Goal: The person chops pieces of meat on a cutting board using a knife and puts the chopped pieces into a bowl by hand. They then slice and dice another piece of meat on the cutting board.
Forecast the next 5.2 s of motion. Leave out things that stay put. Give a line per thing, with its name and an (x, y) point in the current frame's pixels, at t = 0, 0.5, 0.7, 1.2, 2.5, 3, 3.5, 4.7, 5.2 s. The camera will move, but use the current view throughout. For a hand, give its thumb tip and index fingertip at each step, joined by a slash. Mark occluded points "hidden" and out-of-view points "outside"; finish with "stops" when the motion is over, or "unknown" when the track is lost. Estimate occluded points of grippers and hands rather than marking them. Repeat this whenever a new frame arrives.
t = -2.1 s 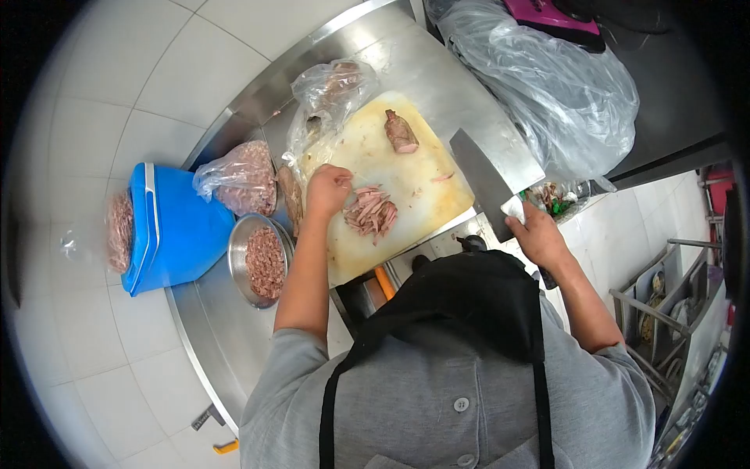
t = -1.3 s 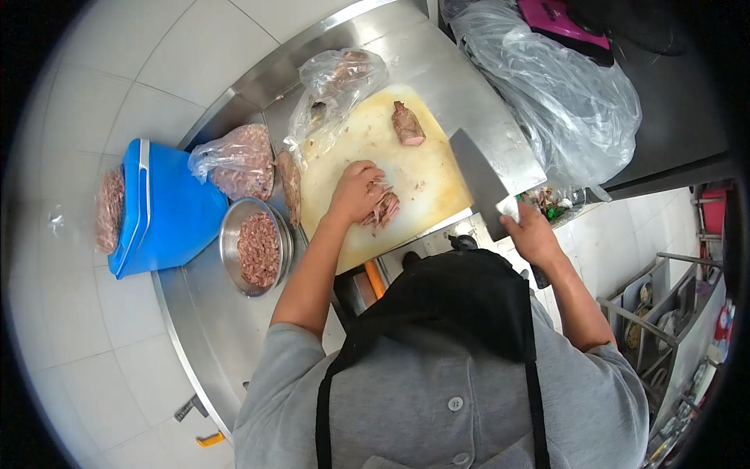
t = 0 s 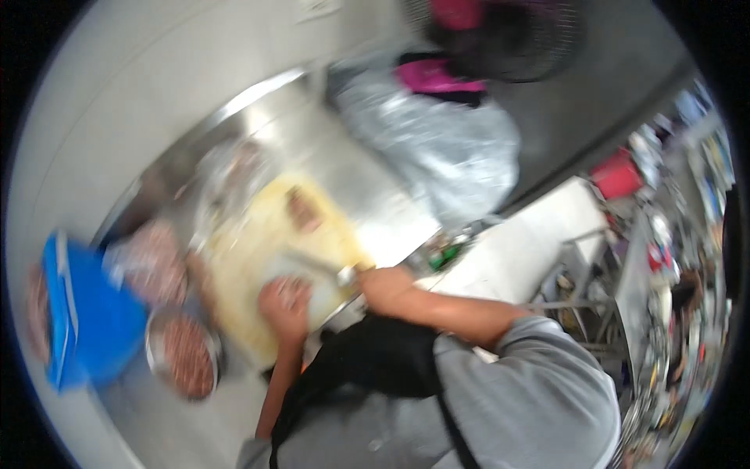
large chef's knife: (326, 267) (322, 274) (320, 284) (314, 276) (298, 253) (350, 278) (304, 261) (309, 235) (306, 234)
left hand: (304, 289)/(295, 284) (303, 291)/(277, 279) (308, 290)/(287, 280) (290, 295)/(280, 285) (260, 309)/(253, 305) (250, 332)/(241, 328) (272, 314)/(260, 310) (299, 236)/(304, 227) (300, 234)/(304, 226)
right hand: (367, 290)/(368, 286) (362, 297)/(360, 286) (360, 302)/(357, 295) (348, 294)/(359, 284) (334, 270)/(335, 258) outside/(355, 448) (341, 287)/(341, 274) (329, 236)/(331, 228) (321, 234)/(329, 220)

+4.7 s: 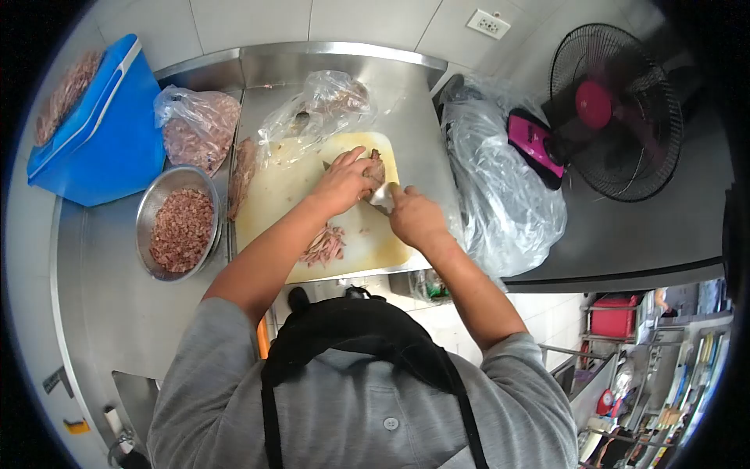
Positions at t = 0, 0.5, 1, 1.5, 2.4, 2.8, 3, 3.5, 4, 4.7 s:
large chef's knife: (375, 197) (371, 195) (372, 194) (369, 186) (379, 197) (375, 188) (356, 203) (332, 232) (334, 220) (329, 232)
pile of cut meat pieces: (325, 244) (325, 244) (325, 244) (326, 234) (335, 240) (335, 240) (328, 232) (315, 227) (324, 236) (326, 232)
left hand: (363, 193)/(373, 189) (365, 191)/(372, 187) (360, 193)/(363, 178) (333, 252)/(302, 208) (370, 188)/(373, 180) (301, 205)/(294, 190) (311, 230)/(306, 217) (314, 233)/(314, 227) (327, 243)/(320, 229) (315, 243)/(314, 236)
right hand: (392, 209)/(397, 204) (386, 203)/(397, 197) (388, 206)/(396, 204) (393, 202)/(402, 198) (389, 210)/(398, 204) (397, 211)/(405, 211) (382, 227)/(393, 226) (359, 255)/(372, 255) (360, 243)/(370, 242) (371, 263)/(376, 258)

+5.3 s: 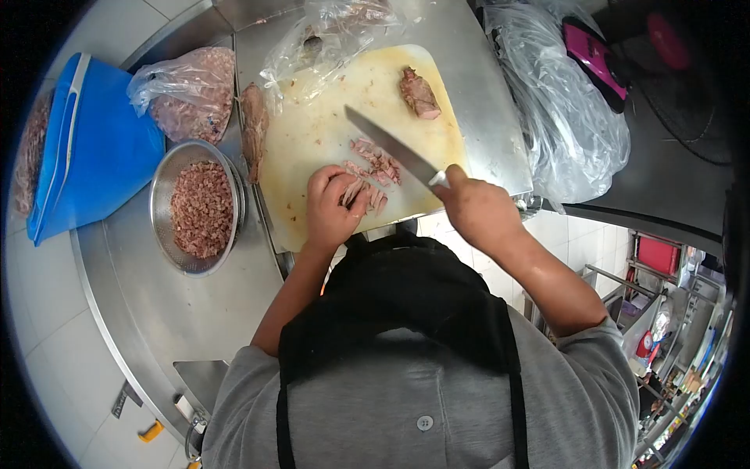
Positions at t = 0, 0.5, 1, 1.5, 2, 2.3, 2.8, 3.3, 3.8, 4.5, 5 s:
large chef's knife: (401, 151) (399, 156) (386, 154) (378, 153) (389, 193) (364, 174) (374, 176) (356, 173) (350, 173) (365, 185) (359, 189)
left hand: (358, 192)/(352, 178) (361, 145)/(362, 141) (359, 150)/(360, 147) (337, 164)/(335, 156) (355, 192)/(353, 186) (360, 194)/(356, 188) (363, 203)/(355, 189) (357, 198)/(354, 189) (350, 196)/(348, 190) (346, 199)/(345, 194) (343, 201)/(343, 194)
right hand: (439, 192)/(455, 188) (438, 187)/(452, 185) (423, 187)/(434, 183) (420, 181)/(433, 176) (437, 223)/(449, 216) (406, 202)/(418, 196) (416, 208)/(432, 201) (399, 199)/(408, 191) (414, 204)/(413, 195) (418, 222)/(431, 212) (406, 215)/(416, 206)

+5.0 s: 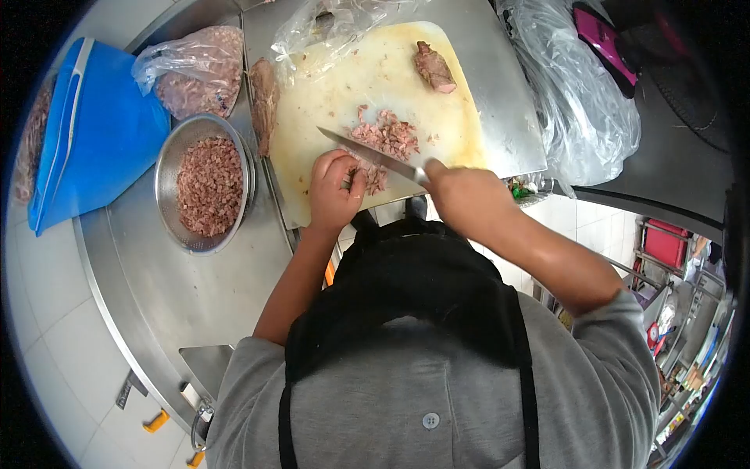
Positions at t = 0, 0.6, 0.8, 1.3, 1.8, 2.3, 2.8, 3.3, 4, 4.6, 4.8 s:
large chef's knife: (377, 157) (383, 170) (359, 153) (366, 160) (359, 158) (404, 130) (395, 144) (385, 138) (395, 154) (378, 141) (388, 160)
pile of cut meat pieces: (379, 152) (378, 150) (380, 147) (380, 147) (378, 148) (403, 121) (403, 124) (401, 122) (401, 127) stops
left hand: (359, 172)/(359, 164) (353, 168)/(353, 162) (354, 172)/(354, 166) (354, 172)/(352, 164) (364, 186)/(357, 176) (397, 161)/(391, 146) (393, 161)/(391, 156) (392, 162)/(391, 156) (378, 163)/(379, 157) (381, 175)/(378, 165) (385, 180)/(381, 169)
right hand: (427, 185)/(436, 176) (438, 205)/(439, 195) (409, 179)/(412, 171) (415, 185)/(424, 177) (410, 187)/(411, 179) (445, 157)/(456, 151) (439, 172)/(446, 164) (429, 164)/(439, 158) (442, 184)/(446, 178) (427, 169)/(433, 160) (440, 192)/(441, 184)

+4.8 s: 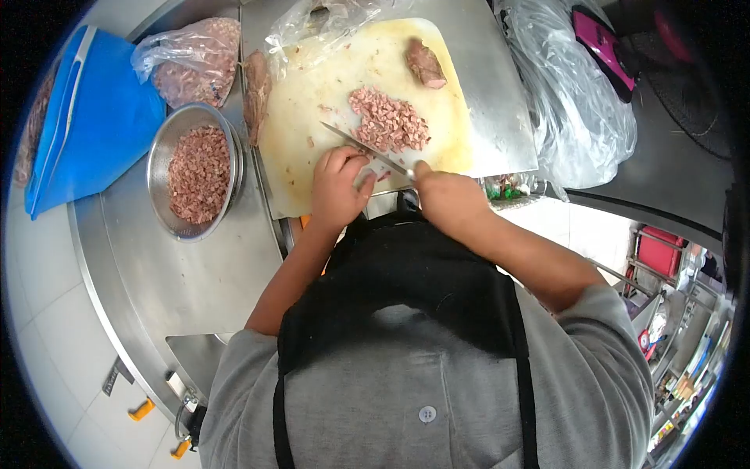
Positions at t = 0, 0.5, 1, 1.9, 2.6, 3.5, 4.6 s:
large chef's knife: (373, 152) (372, 137) (375, 131) (371, 135) (353, 141) (368, 166) (356, 173)
left hand: (369, 173)/(365, 161) (345, 157)/(335, 138) (377, 164)/(364, 148) (365, 155)/(363, 149) (358, 160)/(358, 156) (348, 172)/(348, 167) (345, 185)/(346, 181)
right hand: (424, 186)/(426, 178) (412, 167)/(421, 161) (414, 160)/(426, 154) (419, 160)/(426, 155) (405, 165)/(406, 155) (422, 193)/(424, 185) (403, 199)/(412, 191)

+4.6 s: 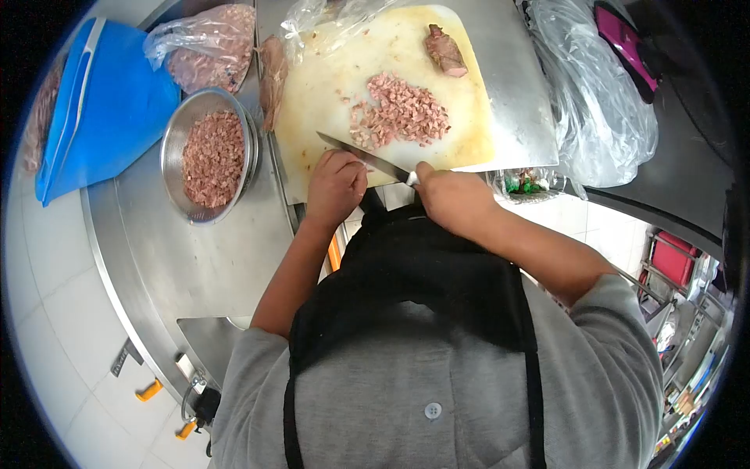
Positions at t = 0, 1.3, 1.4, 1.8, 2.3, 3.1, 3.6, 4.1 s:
large chef's knife: (373, 161) (370, 155) (305, 163) (416, 117) (474, 133) (296, 135) (349, 102) (417, 94)
pile of cut meat pieces: (400, 113) (308, 111) (238, 135) (315, 107) (393, 90) (258, 118) (216, 149) hidden
left hand: (361, 172)/(362, 168) (330, 102)/(301, 86) (247, 118)/(219, 112) (219, 137)/(213, 125) (386, 102)/(337, 73) (263, 109)/(253, 98) (208, 131)/(199, 132) (182, 211)/(168, 215)
right hand: (420, 189)/(430, 181) (387, 171)/(399, 161) (324, 179)/(339, 163) (441, 150)/(447, 151) (475, 162)/(478, 168) (313, 172)/(322, 163) (380, 134)/(391, 124) (439, 128)/(441, 125)

